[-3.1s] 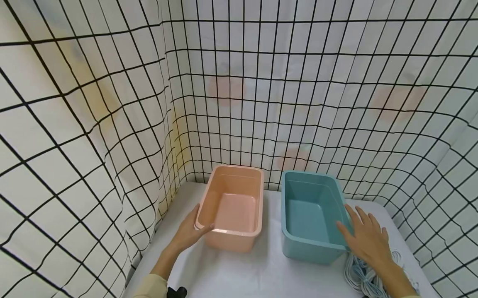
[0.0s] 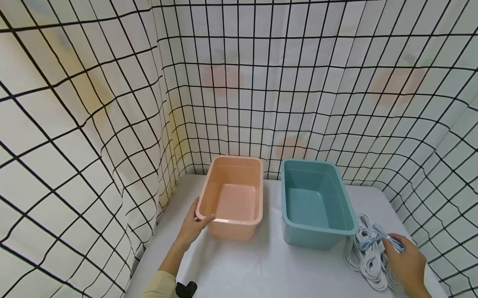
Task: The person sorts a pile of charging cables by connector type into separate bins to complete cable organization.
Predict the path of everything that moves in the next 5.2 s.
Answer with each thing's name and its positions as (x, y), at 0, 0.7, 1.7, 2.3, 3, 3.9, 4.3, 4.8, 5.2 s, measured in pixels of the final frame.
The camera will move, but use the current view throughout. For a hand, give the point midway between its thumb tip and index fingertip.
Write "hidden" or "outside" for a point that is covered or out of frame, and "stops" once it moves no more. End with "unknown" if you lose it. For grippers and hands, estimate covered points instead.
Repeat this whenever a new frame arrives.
light blue coiled charging cable: (389, 239) (361, 197) (292, 171) (269, 161) (248, 155) (231, 185) stops
right hand: (390, 236) (361, 195) (294, 171) (271, 162) (249, 155) (251, 157) (254, 160) (259, 162) (267, 162)

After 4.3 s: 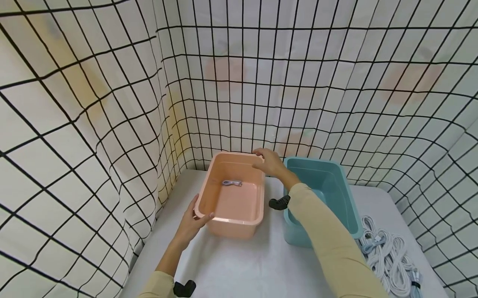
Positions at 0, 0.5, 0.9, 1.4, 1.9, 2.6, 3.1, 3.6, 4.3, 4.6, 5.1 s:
right hand: (256, 158) (261, 161) (269, 160) (282, 158) (296, 157) (314, 158) (327, 163) (337, 166) (352, 172) (356, 177) (363, 184)

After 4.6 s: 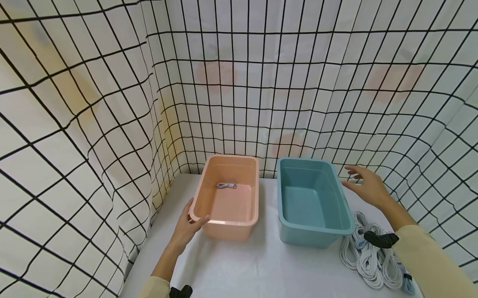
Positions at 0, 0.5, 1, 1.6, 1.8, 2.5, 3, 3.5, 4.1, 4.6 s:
light blue coiled charging cable: (361, 243) (361, 243) (361, 243) (361, 243) (361, 243) (361, 243) (364, 240) (364, 234) (370, 229) (377, 220)
right hand: (346, 174) (353, 181) (359, 192) (364, 213) (364, 219) (361, 232) (363, 240) (364, 237) (371, 232) (374, 221)

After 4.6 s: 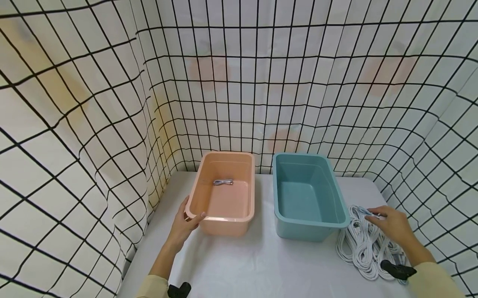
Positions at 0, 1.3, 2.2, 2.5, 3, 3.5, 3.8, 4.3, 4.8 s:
light blue coiled charging cable: (370, 214) (342, 177) (304, 168) (293, 165) (272, 156) (249, 152) (239, 148) (229, 147) (229, 182)
right hand: (368, 214) (342, 178) (307, 170) (296, 165) (275, 158) (254, 154) (245, 151) (236, 151) (238, 148)

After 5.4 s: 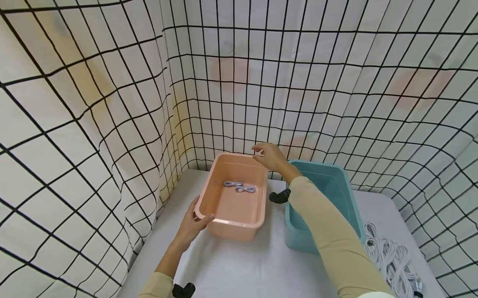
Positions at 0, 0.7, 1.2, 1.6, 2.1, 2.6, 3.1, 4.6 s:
right hand: (255, 153) (267, 156) (276, 160) (283, 162) (295, 165) (306, 172) (317, 176) (362, 192)

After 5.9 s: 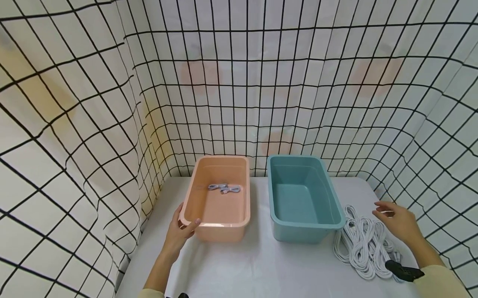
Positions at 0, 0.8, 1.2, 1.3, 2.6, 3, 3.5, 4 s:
pale blue cable with black strap: (397, 264) (397, 264) (397, 264) (397, 264) (400, 261) (404, 257) (399, 240) (388, 224)
right hand: (376, 208) (388, 227) (395, 245) (396, 247) (404, 263) (406, 256) (401, 239) (391, 223)

